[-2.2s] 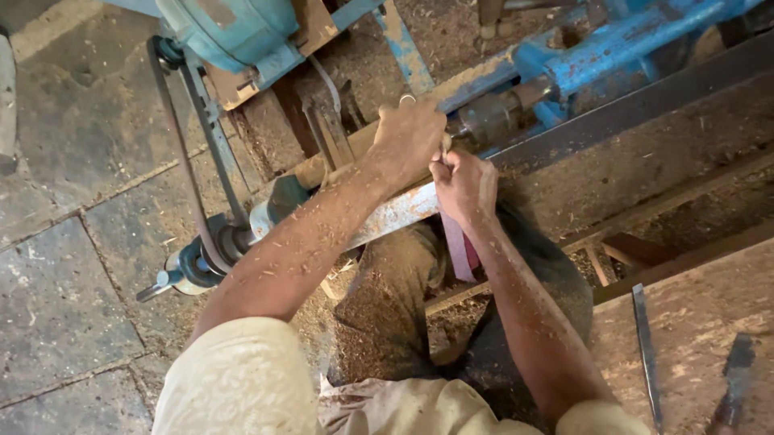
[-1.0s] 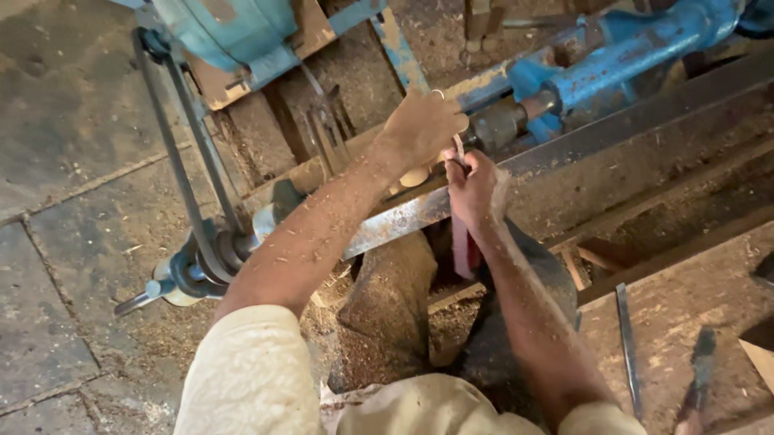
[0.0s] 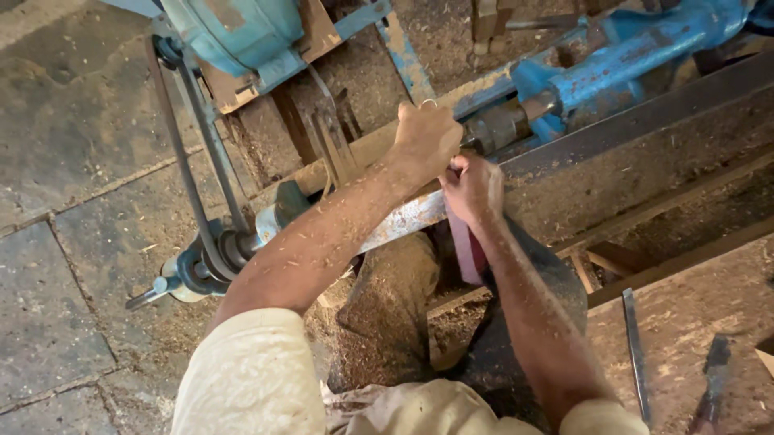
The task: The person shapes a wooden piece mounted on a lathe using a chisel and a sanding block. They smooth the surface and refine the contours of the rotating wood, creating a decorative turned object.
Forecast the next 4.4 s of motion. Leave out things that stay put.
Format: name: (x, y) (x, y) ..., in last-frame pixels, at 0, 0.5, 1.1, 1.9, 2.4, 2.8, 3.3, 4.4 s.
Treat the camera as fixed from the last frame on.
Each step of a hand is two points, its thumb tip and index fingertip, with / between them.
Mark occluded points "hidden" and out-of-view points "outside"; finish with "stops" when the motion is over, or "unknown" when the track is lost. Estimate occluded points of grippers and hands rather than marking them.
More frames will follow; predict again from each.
red sandpaper strip: (460, 227) (448, 224) (459, 226) (491, 241) (477, 215) (472, 222) hidden (502, 247)
left hand: (452, 155)/(439, 146) (440, 148)/(447, 133) (440, 145)/(440, 139) (446, 152)/(443, 151) (457, 134)/(456, 124) (452, 147)/(450, 130) (462, 145)/(455, 139) (441, 159)/(444, 154)
right hand: (439, 168)/(450, 165) (448, 156)/(459, 166) (439, 159)/(451, 165) (445, 190)/(455, 159) (462, 161)/(474, 165) (454, 163)/(468, 169) (471, 166)/(471, 158) (457, 190)/(462, 157)

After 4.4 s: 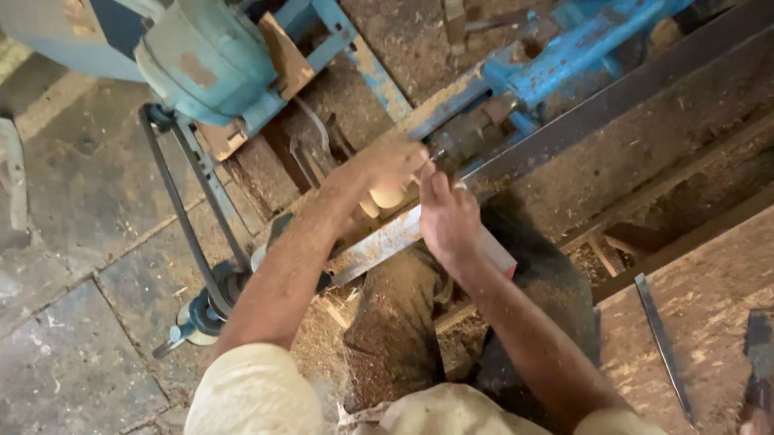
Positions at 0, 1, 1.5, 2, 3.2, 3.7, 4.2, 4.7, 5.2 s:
red sandpaper strip: (490, 245) (446, 228) (447, 229) (452, 227) (580, 317) (637, 373) (686, 421) outside outside
flat steel chisel: hidden hidden hidden hidden hidden hidden hidden (664, 323) (630, 360)
left hand: (419, 166)/(423, 161) (421, 155)/(418, 135) (421, 155)/(416, 137) (428, 146)/(426, 136) (398, 178)/(390, 162) (353, 303)/(368, 307) (336, 285)/(371, 274) (333, 291)/(346, 290) (478, 359)/(475, 348)
right hand: (432, 196)/(431, 164) (431, 168)/(449, 178) (429, 166)/(445, 173) (436, 161)/(450, 167) (592, 230)/(599, 215) (714, 364)/(734, 373) (682, 404)/(700, 411) (660, 355)/(673, 343) (626, 384)/(632, 371)

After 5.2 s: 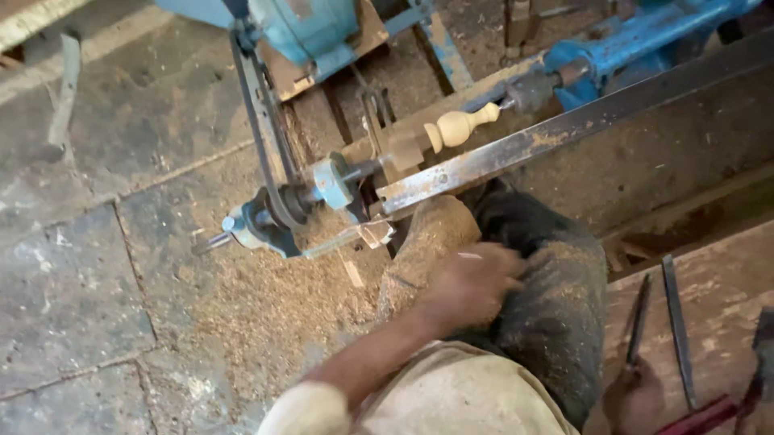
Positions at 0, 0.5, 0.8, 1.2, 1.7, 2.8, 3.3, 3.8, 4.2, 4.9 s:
flat steel chisel: (634, 342) (538, 242) (474, 245) (464, 240) (455, 231) (447, 230) (454, 230) (453, 224) (457, 220) (465, 212)
left hand: (506, 287)/(503, 280) (556, 270)/(557, 284) (438, 235)/(457, 206) (439, 202)/(453, 181) (440, 196)/(450, 175) (443, 193)/(446, 169) (438, 198)/(449, 169) (436, 196)/(447, 166) stops
right hand: (628, 363)/(635, 354) (545, 295)/(542, 278) (485, 286)/(486, 280) (470, 283)/(473, 280) (465, 267)/(463, 256) (448, 261)/(462, 234) (455, 263)/(465, 236) (458, 260)/(463, 231) (465, 255)/(466, 225) (479, 247)/(475, 217)

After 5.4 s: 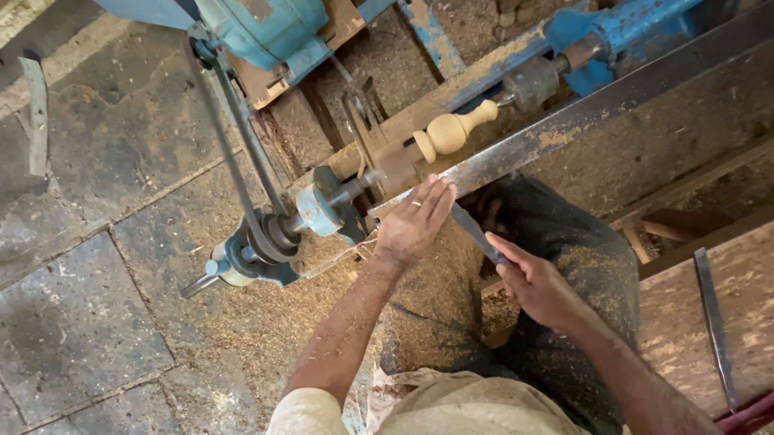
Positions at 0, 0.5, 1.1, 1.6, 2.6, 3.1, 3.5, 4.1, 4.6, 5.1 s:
flat steel chisel: (479, 239) (469, 245) (466, 247) (473, 240) (444, 261) (441, 260) (447, 258) (464, 260) (633, 271) hidden
left hand: (438, 213)/(450, 185) (437, 215)/(449, 187) (438, 213)/(448, 188) (437, 214)/(448, 185) (436, 218)/(443, 192) (442, 213)/(444, 189) (439, 217)/(443, 191) (439, 215)/(446, 190) (438, 186)/(440, 165) (338, 83)/(320, 72)
right hand: (499, 270)/(491, 236) (482, 278)/(479, 244) (479, 281)/(477, 244) (489, 273)/(484, 239) (442, 289)/(455, 256) (438, 291)/(455, 256) (446, 288)/(459, 253) (465, 286)/(470, 248) (626, 335)/(642, 305) (557, 318)/(561, 289)

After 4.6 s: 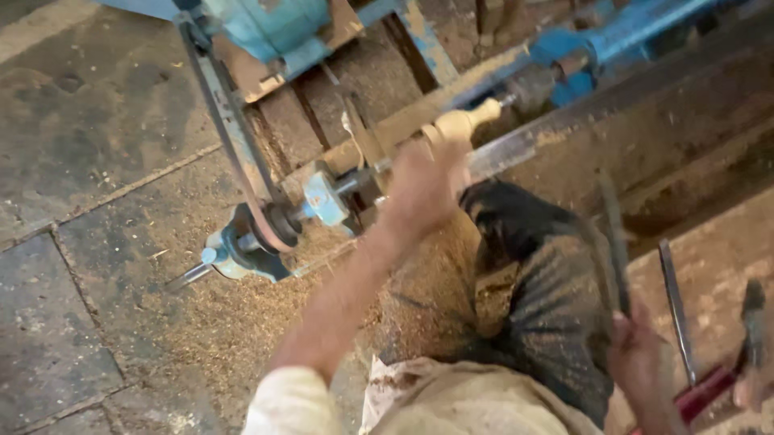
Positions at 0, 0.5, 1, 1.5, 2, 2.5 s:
flat steel chisel: (618, 260) hidden hidden hidden hidden (633, 353)
left hand: (453, 174)/(455, 155) (358, 76)/(340, 65) (414, 236)/(411, 234) (333, 240)/(364, 242) (322, 261)/(345, 254) (368, 266)/(370, 267)
right hand: (614, 318)/(626, 291) (542, 315)/(545, 288) (623, 357)/(627, 343) (573, 395)/(588, 372) (561, 374)/(572, 353) (607, 392)/(626, 378)

